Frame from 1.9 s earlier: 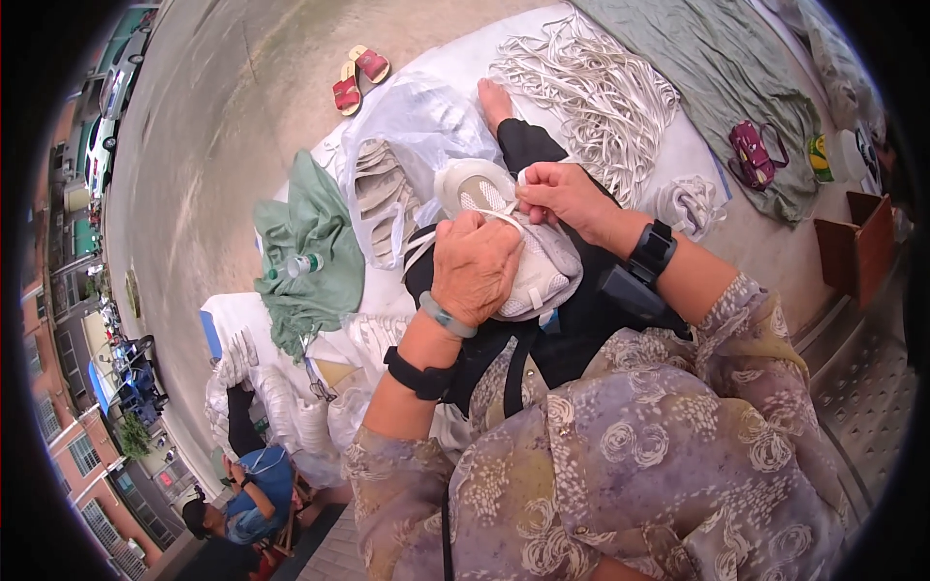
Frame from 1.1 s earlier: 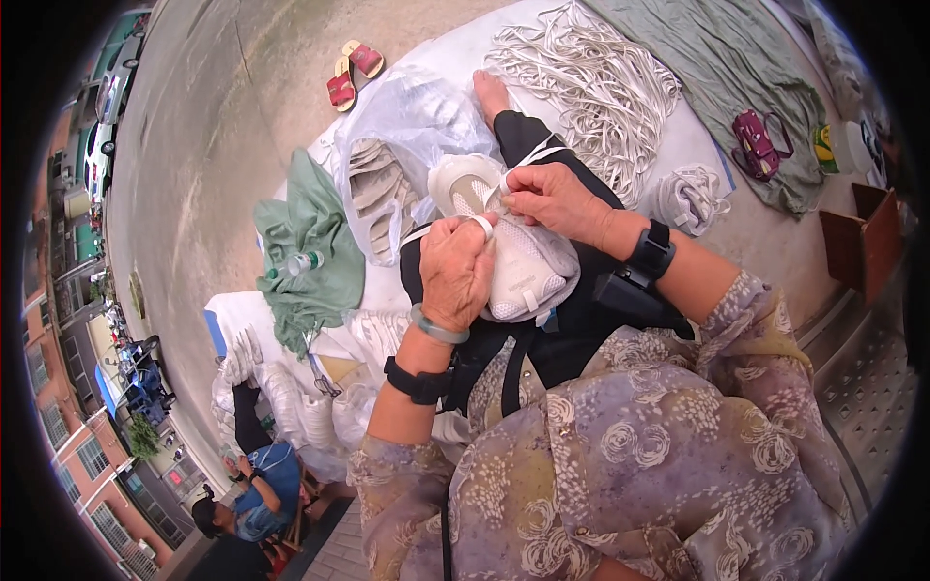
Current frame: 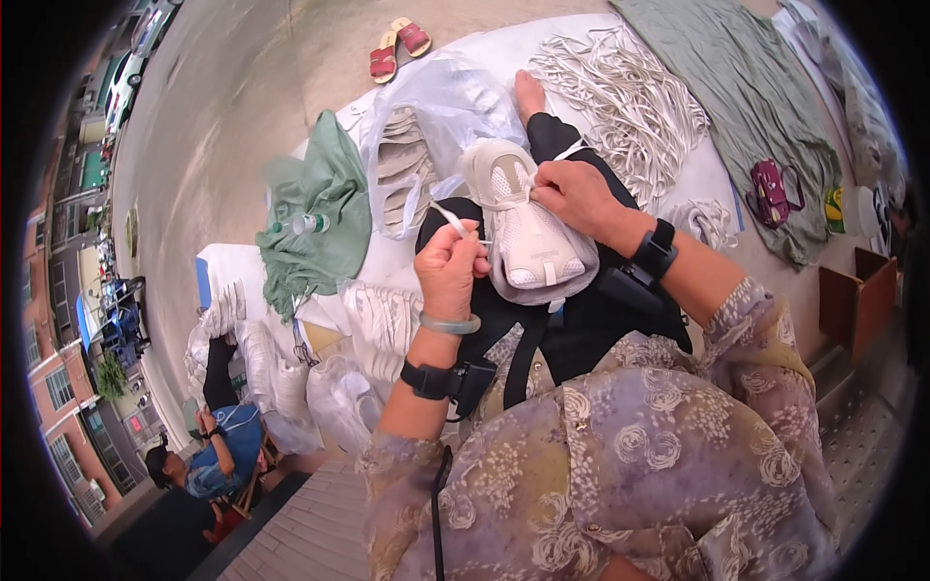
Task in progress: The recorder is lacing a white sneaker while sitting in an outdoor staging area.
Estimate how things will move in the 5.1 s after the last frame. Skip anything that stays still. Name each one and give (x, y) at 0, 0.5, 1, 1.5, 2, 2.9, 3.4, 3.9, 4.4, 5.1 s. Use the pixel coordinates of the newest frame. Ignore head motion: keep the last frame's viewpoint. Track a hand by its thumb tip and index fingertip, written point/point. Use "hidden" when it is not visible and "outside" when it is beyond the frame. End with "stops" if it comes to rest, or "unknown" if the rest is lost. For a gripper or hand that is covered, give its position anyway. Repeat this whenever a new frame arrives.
white sneaker: (523, 222) (516, 213) (517, 217) (516, 220) (506, 219) (498, 192) (505, 192) (512, 220) (517, 235) (527, 225)
white shoelace: (497, 208) (502, 205) (504, 207) (506, 209) (499, 197) (529, 189) (524, 205) (519, 222) (501, 195) (516, 239)
left hand: (473, 233)/(476, 225) (488, 206)/(479, 185) (493, 208)/(486, 186) (500, 206)/(484, 191) (508, 238)/(490, 223) (526, 219)/(522, 216) (534, 225)/(532, 212) (504, 243)/(504, 234) (504, 223)/(518, 216) (503, 229)/(497, 224)
right hand: (536, 191)/(544, 190) (523, 243)/(526, 224) (532, 257)/(525, 219) (539, 244)/(525, 228) (525, 237)/(531, 219) (528, 232)/(522, 206) (541, 223)/(540, 198) (523, 241)/(530, 219) (521, 228)/(523, 221) (589, 311)/(607, 306)

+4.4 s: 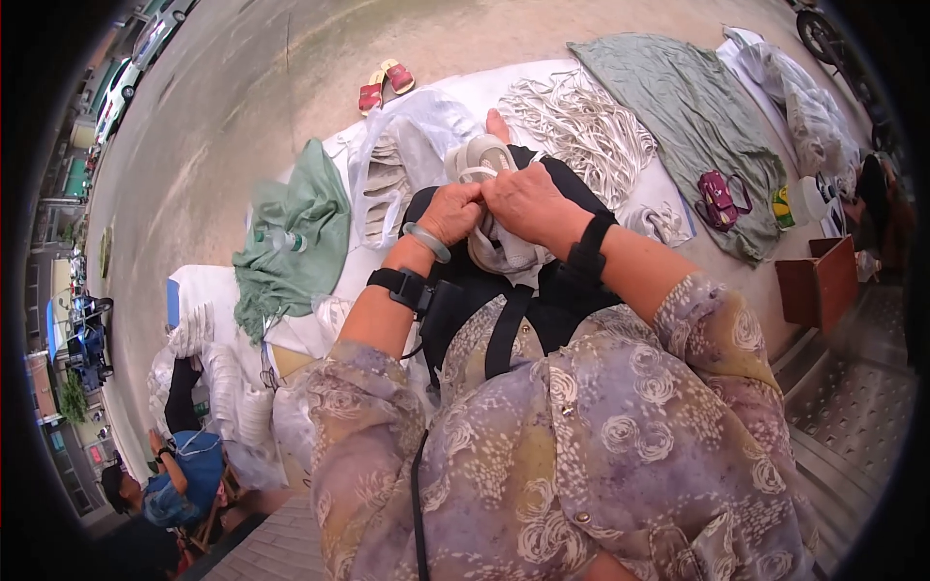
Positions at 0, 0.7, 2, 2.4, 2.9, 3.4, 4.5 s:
white shoelace: (481, 176) (497, 194) (507, 203) (505, 197) stops
left hand: (483, 200)/(494, 197) (482, 206)/(476, 205) (487, 206)/(480, 196) (477, 193)/(466, 194) (506, 211)/(461, 186) (500, 208)/(460, 188) (507, 197)/(462, 155)
right hand: (497, 202)/(499, 197) (563, 252)/(578, 249) (741, 345)/(745, 350) (710, 285)/(713, 299) (562, 223)/(561, 215) (611, 277)/(621, 273) (528, 204)/(524, 185)

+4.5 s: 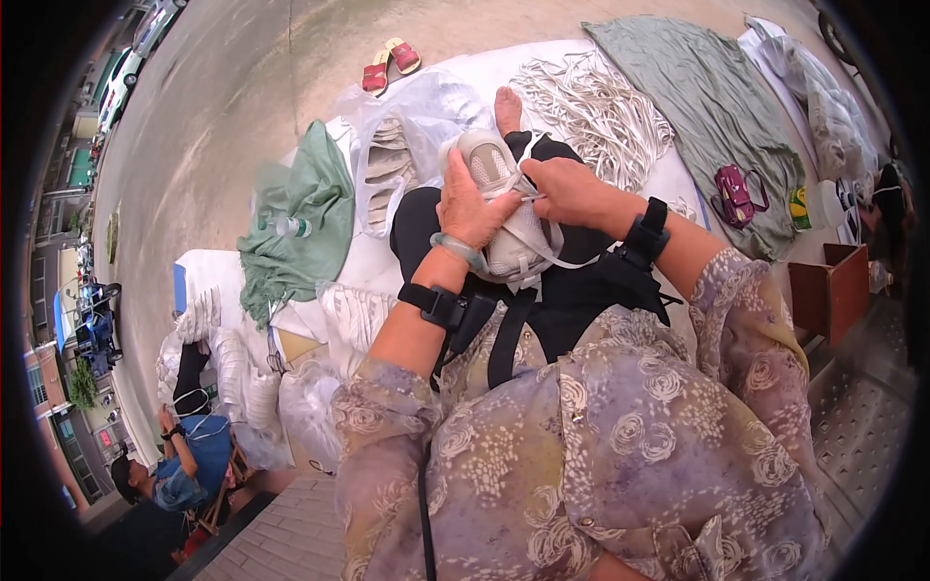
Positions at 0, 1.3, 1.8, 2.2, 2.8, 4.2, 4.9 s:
white shoelace: (516, 192) (519, 173) (494, 187) (483, 186) (468, 214) (502, 276) (445, 230)
left hand: (513, 196)/(465, 150) (510, 191)/(507, 190) (489, 222)/(482, 224) (223, 383)/(225, 392) (107, 431)/(101, 409) (480, 222)/(449, 175) (558, 221)/(541, 156)
right hand: (535, 205)/(531, 184) (527, 186)/(520, 188) (520, 183)/(519, 180) (520, 187)/(517, 182) (519, 184)/(522, 193) (482, 217)/(468, 216) (544, 189)/(517, 195)

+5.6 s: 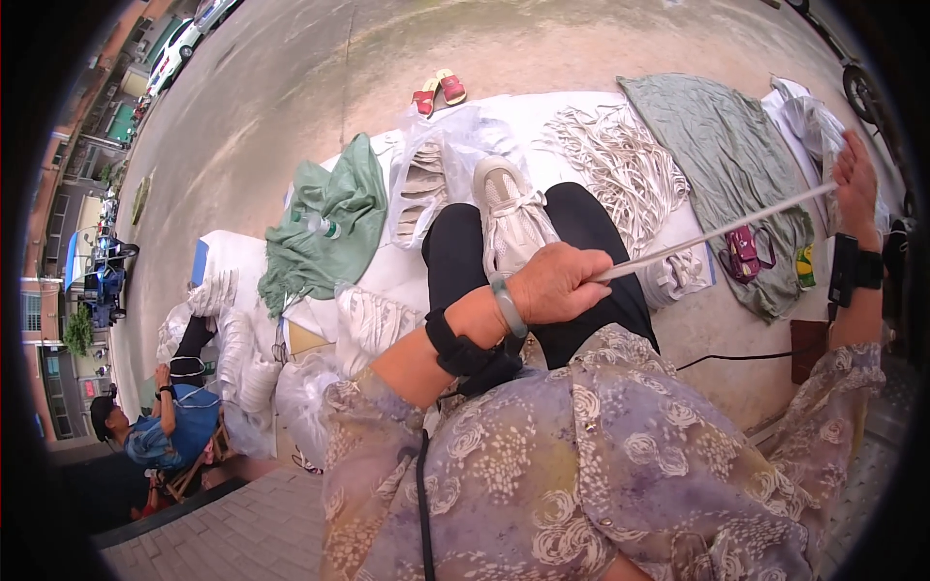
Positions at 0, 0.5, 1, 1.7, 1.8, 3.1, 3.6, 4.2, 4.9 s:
white sneaker: (514, 225) (514, 225) (509, 203) (511, 186) (512, 185) (541, 181) (519, 193) (511, 198) (511, 193)
white shoelace: (610, 272) (584, 252) (517, 200) (529, 198) (530, 198) (546, 195) (523, 199) stops
left hand: (601, 286)/(599, 283) (571, 264)/(563, 270) (567, 261)/(570, 261) (574, 257)/(568, 262) (575, 255)/(568, 261) (579, 255)/(574, 261) (585, 270)/(594, 268) (591, 274)/(599, 269) (588, 268)/(577, 270)
right hand: (851, 135)/(846, 136) (710, 180)/(707, 179) (508, 187)/(521, 170) (549, 198)/(544, 193) (551, 199)/(546, 193) (582, 181)/(577, 171) (534, 201)/(529, 196) stops

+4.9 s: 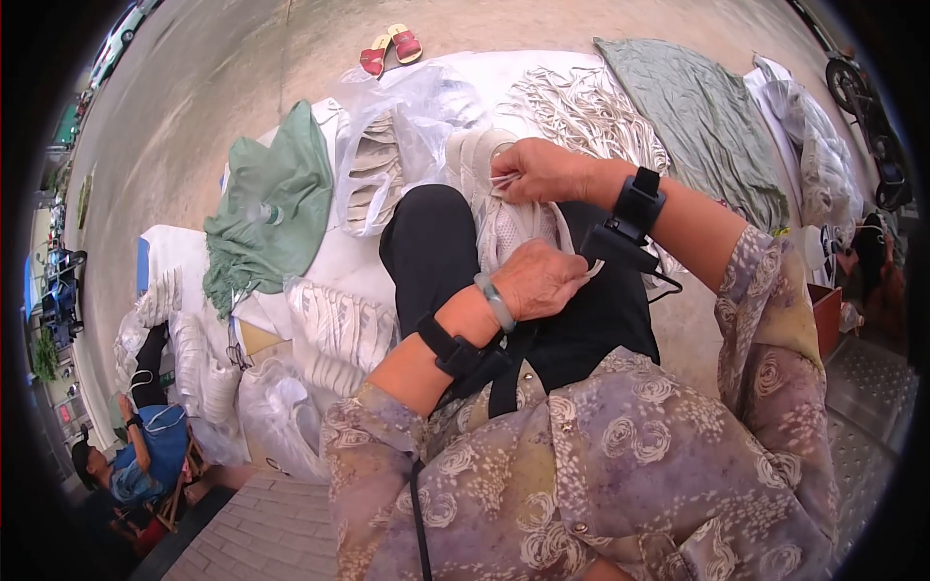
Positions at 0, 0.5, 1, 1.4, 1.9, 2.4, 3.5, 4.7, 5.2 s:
white shoelace: (500, 186) (489, 202) (492, 203) (502, 194) (529, 228) (559, 245) (539, 256) (510, 214) (505, 214)
left hand: (580, 279)/(566, 281) (580, 279)/(564, 281) (576, 277)/(564, 281) (578, 265)/(575, 280) (636, 331)/(622, 334) (641, 373)/(655, 362) (583, 382)/(587, 367) (340, 272)/(338, 266) (420, 273)/(419, 267)
right hand: (507, 195)/(509, 188) (477, 194)/(485, 185) (495, 196)/(499, 192) (491, 178)/(494, 160) (513, 167)/(517, 160) (522, 251)/(511, 234) (550, 269)/(542, 259) (623, 232)/(617, 206) (677, 243)/(676, 236)

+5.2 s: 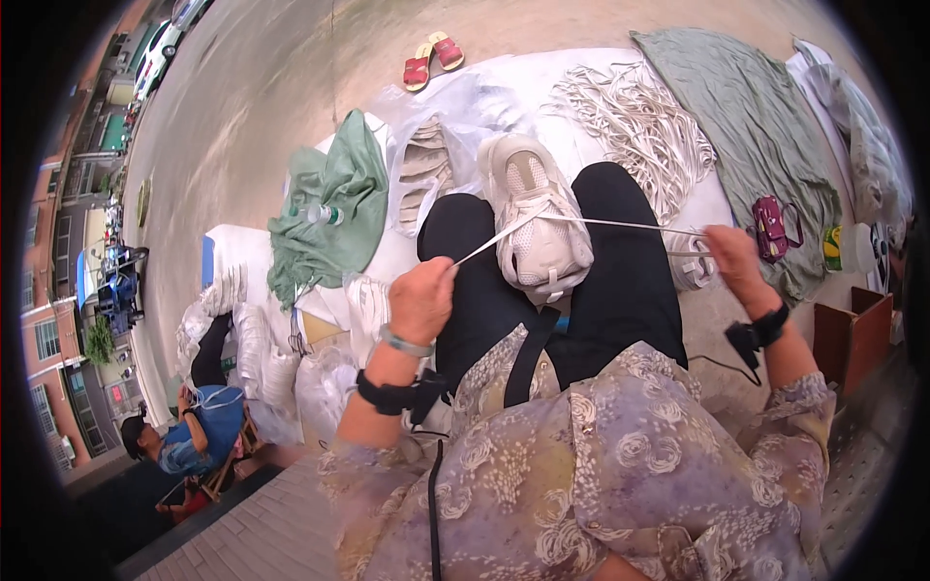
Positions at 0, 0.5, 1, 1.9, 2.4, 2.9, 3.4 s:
white shoelace: (530, 215) (531, 214) (527, 222) (543, 201) (541, 198) (525, 214) (517, 220)
left hand: (451, 271)/(450, 266) (272, 352)/(271, 349) (252, 366)/(261, 377) (551, 249)/(547, 211) (550, 249)/(545, 208) (482, 272)/(481, 251) (386, 292)/(395, 281)
right hand: (709, 240)/(707, 233) (887, 278)/(887, 264) (832, 246)/(831, 254) (571, 179)/(566, 180) (565, 190)/(562, 185) (559, 199)/(568, 184) (555, 242)/(547, 231)

